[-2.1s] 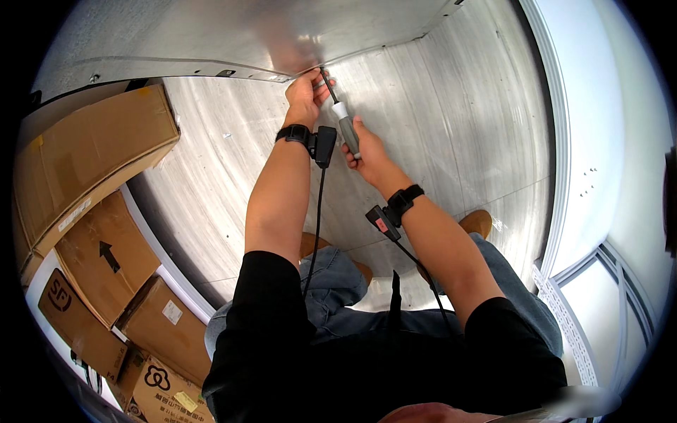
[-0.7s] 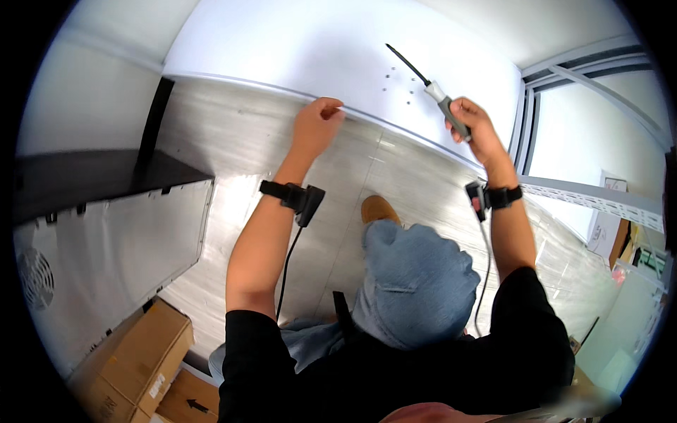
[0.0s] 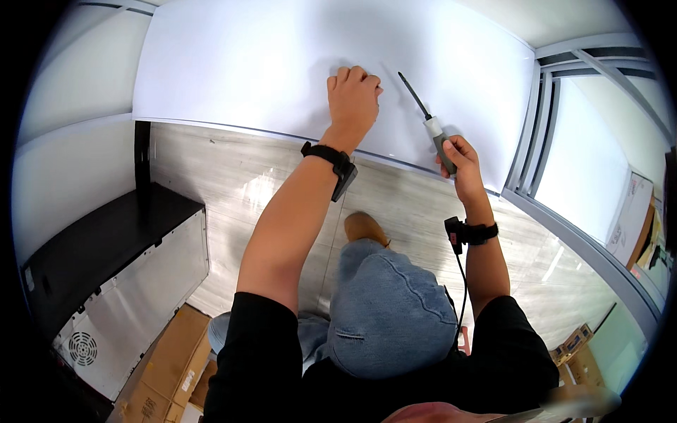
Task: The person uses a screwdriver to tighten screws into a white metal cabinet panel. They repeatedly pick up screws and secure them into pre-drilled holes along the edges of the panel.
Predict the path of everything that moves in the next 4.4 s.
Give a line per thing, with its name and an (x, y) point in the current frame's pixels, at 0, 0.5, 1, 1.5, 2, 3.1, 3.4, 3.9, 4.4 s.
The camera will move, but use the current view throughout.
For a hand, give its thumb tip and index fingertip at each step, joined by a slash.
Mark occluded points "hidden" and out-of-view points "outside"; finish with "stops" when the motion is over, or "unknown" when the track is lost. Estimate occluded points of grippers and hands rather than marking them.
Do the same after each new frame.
gray and white screwdriver: (433, 126) (338, 140) (242, 208) (213, 228) (163, 246) (190, 255) stops
small metal screw: (299, 123) (249, 139) (188, 247) (185, 260) (149, 270) (144, 263) stops
left hand: (376, 89)/(377, 86) (261, 134)/(267, 130) (208, 229)/(209, 225) (202, 244)/(204, 241) (166, 244)/(168, 243) (156, 236)/(161, 234) stops
right hand: (446, 140)/(443, 149) (361, 150)/(361, 143) (253, 206)/(253, 198) (221, 224)/(221, 216) (175, 244)/(168, 231) (205, 267)/(205, 258) (202, 270)/(203, 260) (201, 273)/(198, 255) (196, 265)/(204, 251)

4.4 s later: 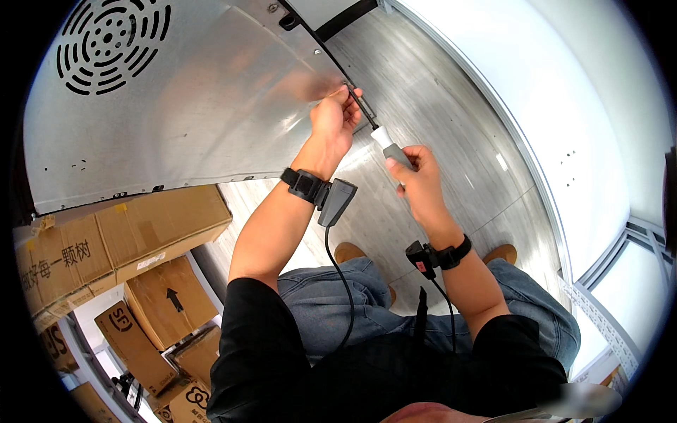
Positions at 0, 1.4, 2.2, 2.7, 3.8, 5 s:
gray and white screwdriver: (380, 134) (406, 124) (395, 114) (385, 93) (352, 85) (356, 104)
left hand: (343, 88)/(350, 89) (352, 89)/(361, 94) (329, 60)/(352, 49) (324, 57)/(348, 45) (329, 54)/(352, 44) (325, 53)/(341, 49)
right hand: (394, 154)/(397, 151) (425, 152)/(425, 140) (417, 153)/(418, 128) (429, 143)/(425, 100) (388, 130)/(418, 71) (408, 170)/(393, 168)

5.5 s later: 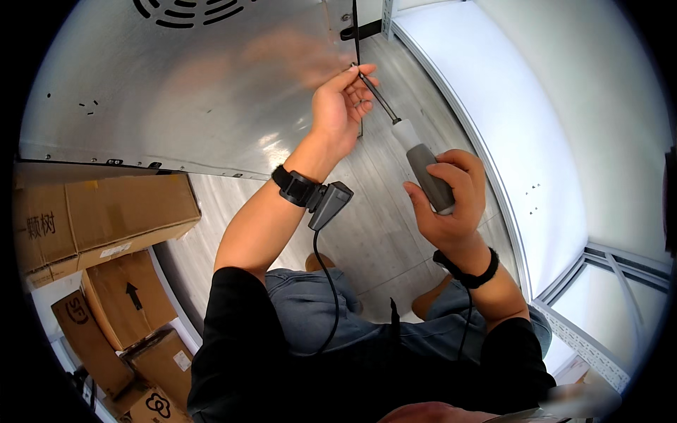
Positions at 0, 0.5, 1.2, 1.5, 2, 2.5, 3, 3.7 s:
gray and white screwdriver: (404, 132) (396, 132) (394, 133) (397, 134) (405, 142) (543, 121) (546, 229) (524, 241)
left hand: (353, 69)/(371, 69) (349, 65)/(368, 64) (350, 65)/(370, 64) (351, 65)/(369, 63) (352, 70)/(370, 65) (433, 104)/(446, 109) (508, 200)/(509, 196) (513, 199)/(512, 199)
right hand: (415, 182)/(435, 169) (400, 183)/(425, 160) (415, 156)/(406, 160) (428, 151)/(402, 167) (433, 161)/(417, 172) (567, 138)/(560, 142) (545, 244)/(546, 238) (523, 255)/(524, 249)

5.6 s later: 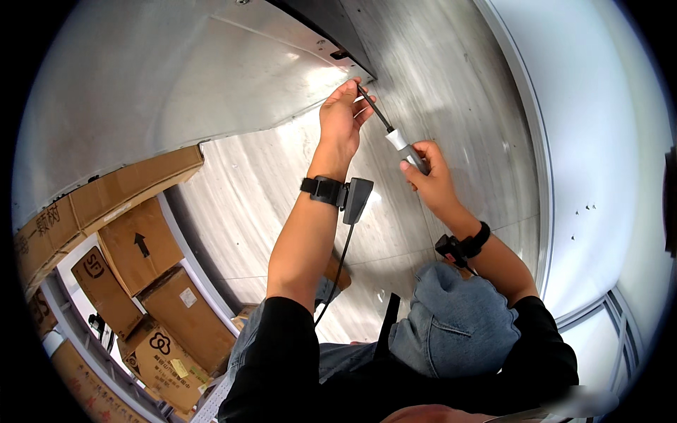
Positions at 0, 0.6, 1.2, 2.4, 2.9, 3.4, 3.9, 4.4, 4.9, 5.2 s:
gray and white screwdriver: (395, 136) (383, 131) (379, 130) (378, 129) (382, 126) (383, 125) (405, 139) (520, 199) (534, 259) (533, 247)
small metal screw: (357, 82) (354, 67) (354, 64) (355, 64) (355, 65) (358, 68) hidden hidden hidden hidden
small metal screw: (573, 238) (573, 238) (573, 238) (573, 238) (573, 238) (573, 238) (573, 238) (573, 238) (557, 219) (558, 206)
left hand: (350, 83)/(361, 81) (350, 69)/(358, 71) (349, 68)/(357, 70) (349, 69)/(357, 69) (351, 69)/(354, 67) (353, 67)/(355, 67) (353, 74)/(354, 71) (522, 154)/(523, 144) (542, 210)/(547, 204) (543, 200)/(542, 197)
right hand: (403, 165)/(410, 152) (390, 158)/(393, 150) (391, 151)/(387, 149) (393, 144)/(381, 157) (395, 141)/(386, 153) (398, 145)/(389, 155) (420, 157)/(410, 165) (522, 224)/(515, 216) (529, 275)/(524, 270) (528, 265)/(527, 260)

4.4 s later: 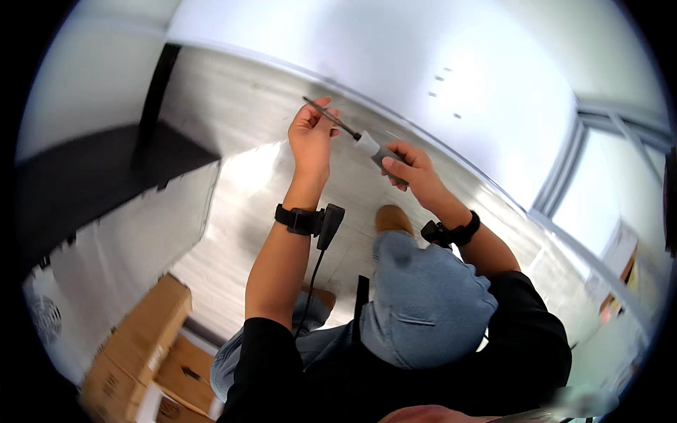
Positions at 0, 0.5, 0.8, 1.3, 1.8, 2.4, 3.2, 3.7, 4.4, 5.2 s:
gray and white screwdriver: (365, 143) (460, 166) (443, 158) (340, 157) (299, 174) (266, 179) (258, 181) stops
small metal screw: (457, 115) (436, 117) (415, 109) (270, 158) (234, 194) (221, 176) (217, 164) (216, 161) (216, 160) hidden
left hand: (333, 111)/(331, 101) (427, 120)/(426, 111) (411, 115)/(410, 113) (272, 151)/(280, 145) (243, 184)/(249, 177) (226, 173)/(232, 167) (223, 159)/(225, 158) (223, 161)/(224, 157) (223, 159)/(225, 155) (223, 155)/(227, 153)
right hand: (385, 160)/(379, 157) (466, 184)/(460, 183) (452, 177)/(450, 173) (362, 166)/(362, 158) (316, 175)/(321, 170) (282, 189)/(285, 179) (268, 191)/(271, 190) (267, 195)/(276, 191) (268, 188)/(274, 194) (267, 182)/(273, 193)

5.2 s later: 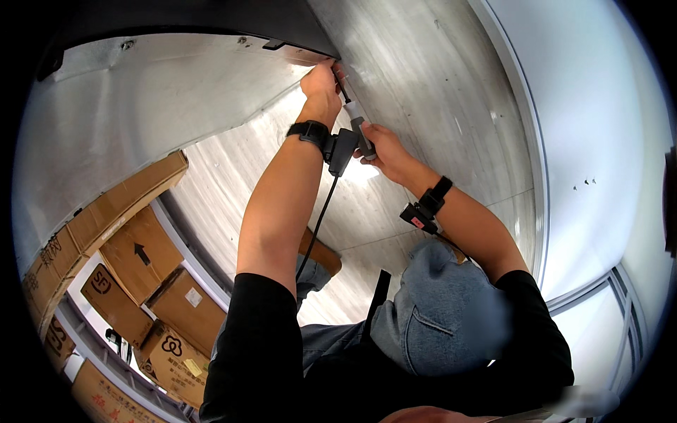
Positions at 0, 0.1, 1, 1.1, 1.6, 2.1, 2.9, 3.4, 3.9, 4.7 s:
gray and white screwdriver: (351, 108) (352, 107) (492, 163) (522, 183) (553, 224) (544, 198) (326, 146) (180, 205) (213, 194) (203, 194)
small metal screw: (593, 180) (593, 180) (593, 180) (593, 180) (582, 168) (577, 156) (245, 153) (161, 192) (163, 170) (152, 171)
left hand: (330, 61)/(333, 61) (329, 61)/(332, 62) (461, 81)/(465, 72) (513, 103)/(518, 93) (566, 149)/(568, 140) (551, 121)/(551, 122) (259, 134)/(265, 129) (182, 161)/(186, 157) (183, 137)/(190, 131) (175, 137)/(183, 135)
right hand: (363, 121)/(357, 134) (365, 121)/(359, 133) (498, 191)/(491, 188) (523, 211)/(517, 207) (546, 245)/(539, 242) (539, 225)/(541, 216) (359, 162)/(354, 144) (203, 226)/(194, 192) (225, 221)/(234, 200) (216, 220)/(224, 207)

